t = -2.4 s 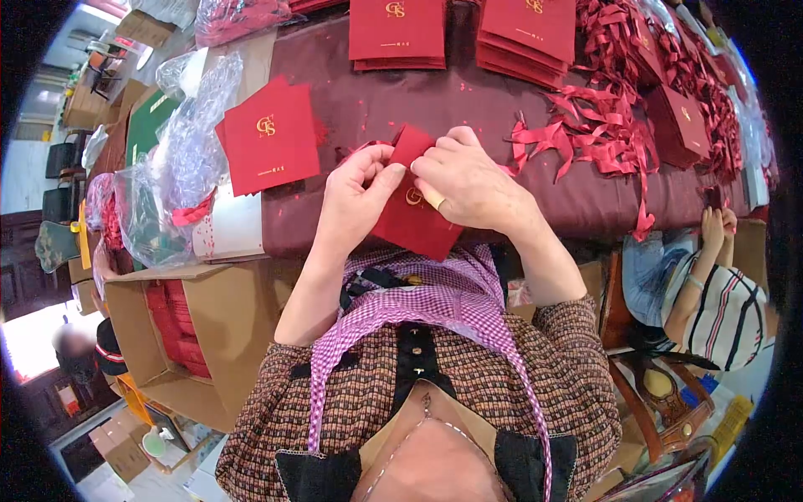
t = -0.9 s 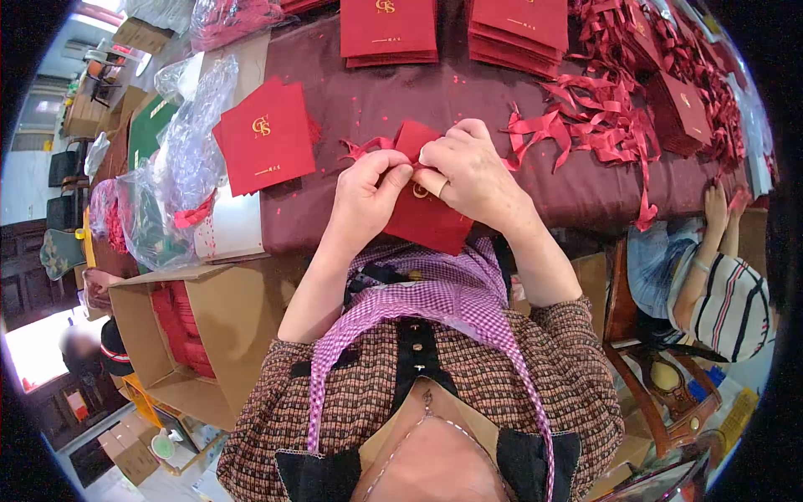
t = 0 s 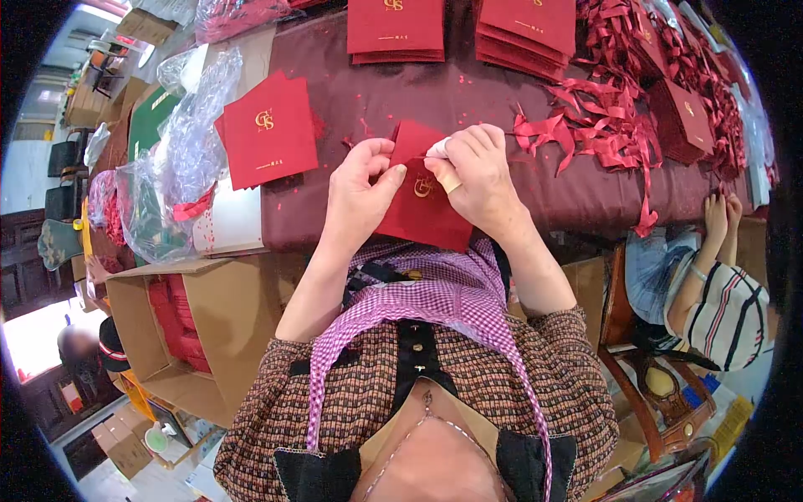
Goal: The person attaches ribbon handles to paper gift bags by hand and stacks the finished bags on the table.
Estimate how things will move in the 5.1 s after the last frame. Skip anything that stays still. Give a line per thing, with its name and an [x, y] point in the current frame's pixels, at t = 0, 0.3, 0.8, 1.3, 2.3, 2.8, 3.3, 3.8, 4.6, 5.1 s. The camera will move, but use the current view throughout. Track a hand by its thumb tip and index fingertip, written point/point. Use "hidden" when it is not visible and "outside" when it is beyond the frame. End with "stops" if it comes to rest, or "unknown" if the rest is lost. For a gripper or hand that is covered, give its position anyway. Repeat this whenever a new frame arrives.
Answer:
red paper gift bag with gold logo: [424, 191] [424, 192] [430, 204] [431, 206] [426, 210] [435, 195] [422, 174] [425, 156] [429, 149] [432, 147]
red satin ribbon: [512, 146] [514, 159] [509, 158] [471, 164] [396, 150] [439, 146] [464, 130] [458, 116] [430, 114] [433, 116]
left hand: [399, 170]/[389, 148] [400, 171]/[393, 151] [406, 174]/[407, 153] [407, 176]/[418, 156] [337, 141]/[347, 140] [392, 172]/[385, 168] [372, 154]/[368, 158] [371, 148]/[371, 151] [391, 176]/[393, 151] [393, 177]/[397, 155]
right hand: [429, 163]/[440, 160] [425, 161]/[436, 159] [425, 161]/[433, 160] [437, 173]/[445, 171] [455, 152]/[449, 150] [451, 135]/[440, 114] [528, 130]/[521, 112] [551, 152]/[529, 129] [417, 182]/[425, 175] [413, 179]/[422, 177]

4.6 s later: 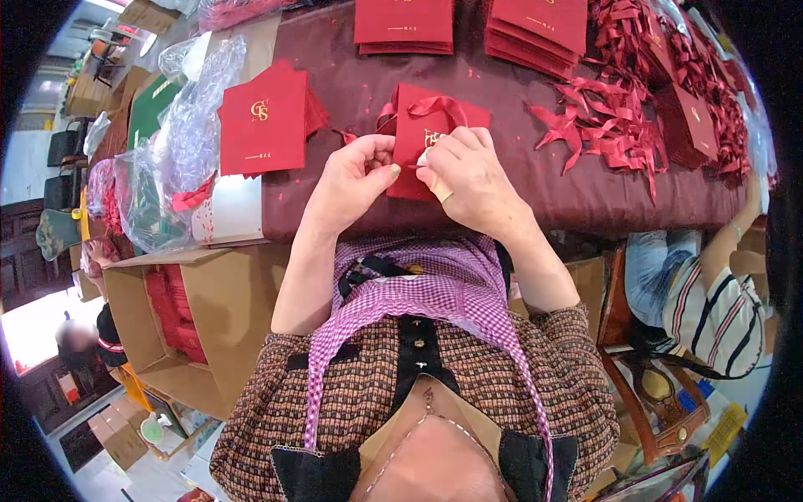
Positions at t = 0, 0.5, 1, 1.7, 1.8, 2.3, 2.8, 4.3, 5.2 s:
red paper gift bag with gold logo: [437, 142] [440, 140] [443, 142] [454, 196] [456, 213] [456, 239] [449, 240] outside [404, 8]
red satin ribbon: [439, 107] [442, 109] [440, 115] [441, 183] [446, 199] [453, 228] [448, 226] hidden hidden
left hand: [397, 169]/[399, 144] [399, 169]/[404, 148] [404, 174]/[411, 154] [417, 193]/[418, 186] [420, 198]/[422, 193] [412, 198]/[420, 201] [414, 206]/[410, 210] [276, 145]/[301, 135] [231, 125]/[215, 129]
right hand: [424, 175]/[432, 169] [420, 172]/[429, 170] [428, 181]/[438, 172] [442, 172]/[426, 148] [444, 180]/[436, 167] [452, 201]/[450, 194] [441, 204]/[441, 195] outside [320, 93]/[328, 63]

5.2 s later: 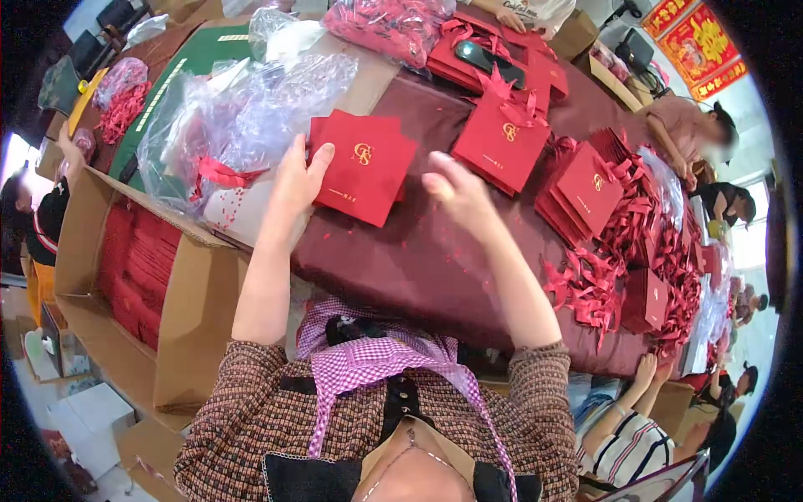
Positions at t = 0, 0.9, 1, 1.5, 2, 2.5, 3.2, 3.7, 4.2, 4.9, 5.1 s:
stack of flat red paper bags: [359, 166] [443, 210] [478, 216] [428, 213] [417, 202] stops
red paper gift bag with gold logo: hidden hidden hidden [453, 217] [435, 209] [462, 240] [461, 263] [469, 268] [484, 282] [500, 300] [500, 295]
red satin ribbon: hidden hidden hidden hidden [585, 276] [564, 284] [535, 283] [537, 285] [550, 287] [570, 299] [573, 302]
left hand: [328, 145]/[301, 132] [407, 205]/[408, 166] [414, 194]/[405, 150] [413, 199]/[416, 175] [411, 186]/[402, 173] [441, 219]/[436, 202] [452, 232]/[449, 219] [460, 237]/[462, 227] [473, 247]/[479, 235] [481, 260]/[486, 255] [472, 247]/[478, 244]
right hand: [425, 179]/[436, 154] [468, 226]/[473, 200] [488, 238]/[499, 214] [416, 272]/[440, 234] [548, 269]/[559, 263] [517, 253]/[523, 247] [474, 242]/[478, 241] [481, 243]/[485, 244] [487, 251]/[495, 255] [510, 284]/[516, 269] [514, 285]/[524, 263]

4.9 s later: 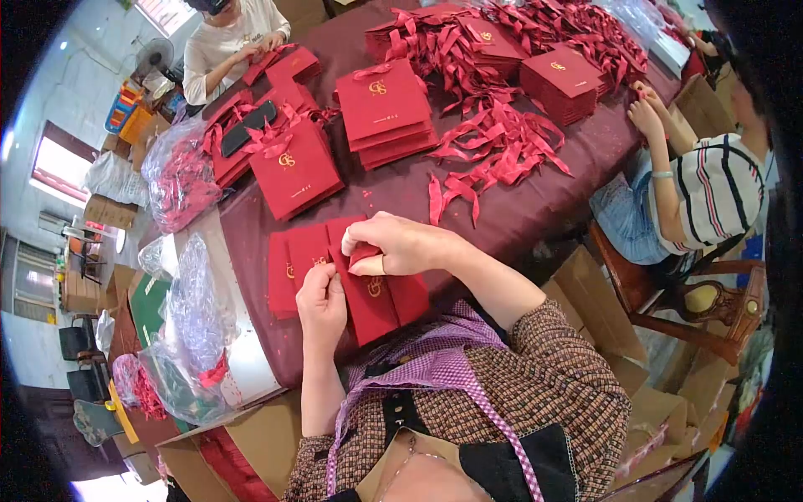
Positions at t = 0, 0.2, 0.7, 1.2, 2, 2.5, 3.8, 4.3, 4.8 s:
red paper gift bag with gold logo: [379, 281] [373, 280] [369, 305] [382, 282] [349, 254] [348, 254] [346, 251] [364, 252] [375, 253]
red satin ribbon: [434, 207] [433, 209] [332, 275] [377, 267] [354, 244] [362, 250] [337, 233] [347, 234] [359, 233]
left hand: [336, 275]/[334, 268] [322, 275]/[324, 268] [281, 273]/[289, 271] [342, 300]/[334, 290] [316, 276]/[311, 276] [315, 271]/[311, 268] [328, 280]/[325, 268] [339, 283]/[341, 271] [347, 286]/[350, 279]
right hand: [359, 271]/[353, 254] [357, 270]/[341, 251] [370, 273]/[369, 268] [362, 247]/[359, 242] [407, 256]/[391, 251] [418, 277]/[409, 273] [347, 272]/[353, 268] [357, 278]/[361, 271] [375, 299]/[371, 278]

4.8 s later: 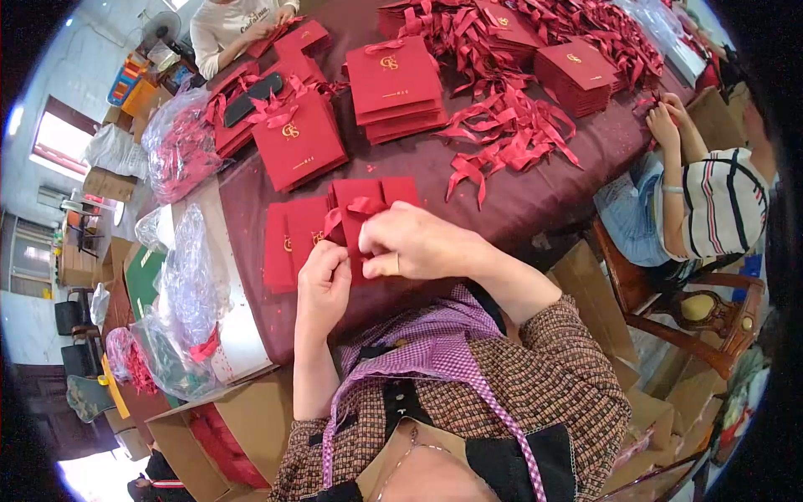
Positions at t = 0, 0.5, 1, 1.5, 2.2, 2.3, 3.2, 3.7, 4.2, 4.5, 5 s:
red paper gift bag with gold logo: [376, 228] [395, 292] [367, 299] [377, 249] [367, 249] [364, 250] [371, 253] [365, 260] [355, 263] [351, 287] [350, 304]
red satin ribbon: [361, 207] [354, 274] [338, 247] [304, 237] [301, 236] [300, 236] [306, 246] [303, 250] [301, 249] [302, 258] [299, 268]
red satin ribbon: hidden hidden hidden hidden [424, 181] [419, 184] [429, 179] [427, 182] [419, 189] [400, 221] [342, 263]
left hand: [345, 261]/[349, 254] [336, 267]/[341, 273] [335, 266]/[344, 240] [334, 249]/[331, 230] [334, 248]/[325, 230] [332, 249]/[324, 232] [342, 260]/[334, 237] [340, 263]/[335, 243] [336, 263]/[333, 250] [338, 272]/[338, 265] [340, 279]/[339, 273]
right hand: [374, 277]/[372, 254] [381, 288]/[380, 285] [367, 258]/[376, 255] [448, 182]/[435, 172] [355, 229]/[357, 224] [347, 234]/[353, 230] [355, 237]/[361, 232] [358, 253]/[366, 248] [351, 266]/[360, 256] [350, 274]/[357, 261] [343, 265]/[326, 261]

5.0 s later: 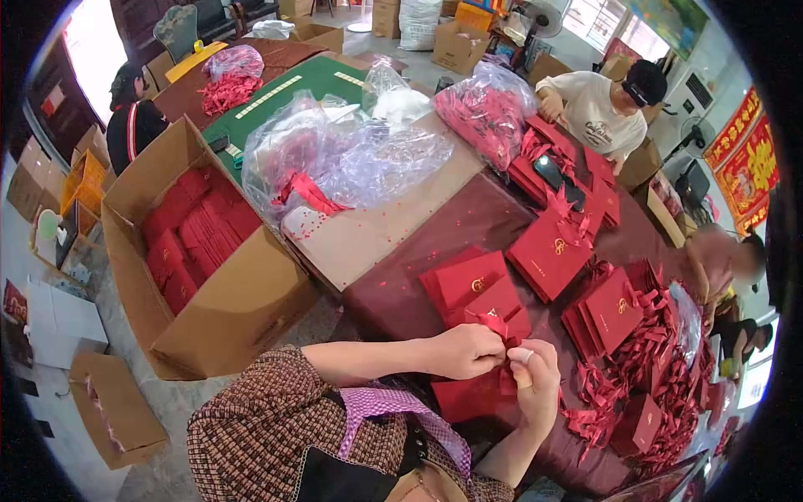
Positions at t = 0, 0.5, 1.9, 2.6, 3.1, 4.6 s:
red paper gift bag with gold logo: [477, 380] [485, 375] [499, 352] [506, 341] [510, 342] [521, 339]
red satin ribbon: [487, 323] hidden hidden [493, 293] [500, 291] [498, 302]
red satin ribbon: [512, 364] [492, 342] [515, 364] [521, 334] [552, 356] [532, 329]
left hand: [495, 364]/[498, 361] [474, 291]/[475, 284] [477, 332]/[471, 327] [480, 321]/[477, 318] [483, 322]/[482, 317] [491, 349]/[501, 343]
right hand: [511, 366]/[513, 353] [524, 373]/[528, 365] [522, 372]/[535, 353] [520, 374]/[530, 368] [563, 408]/[567, 393] [503, 354]/[509, 355]

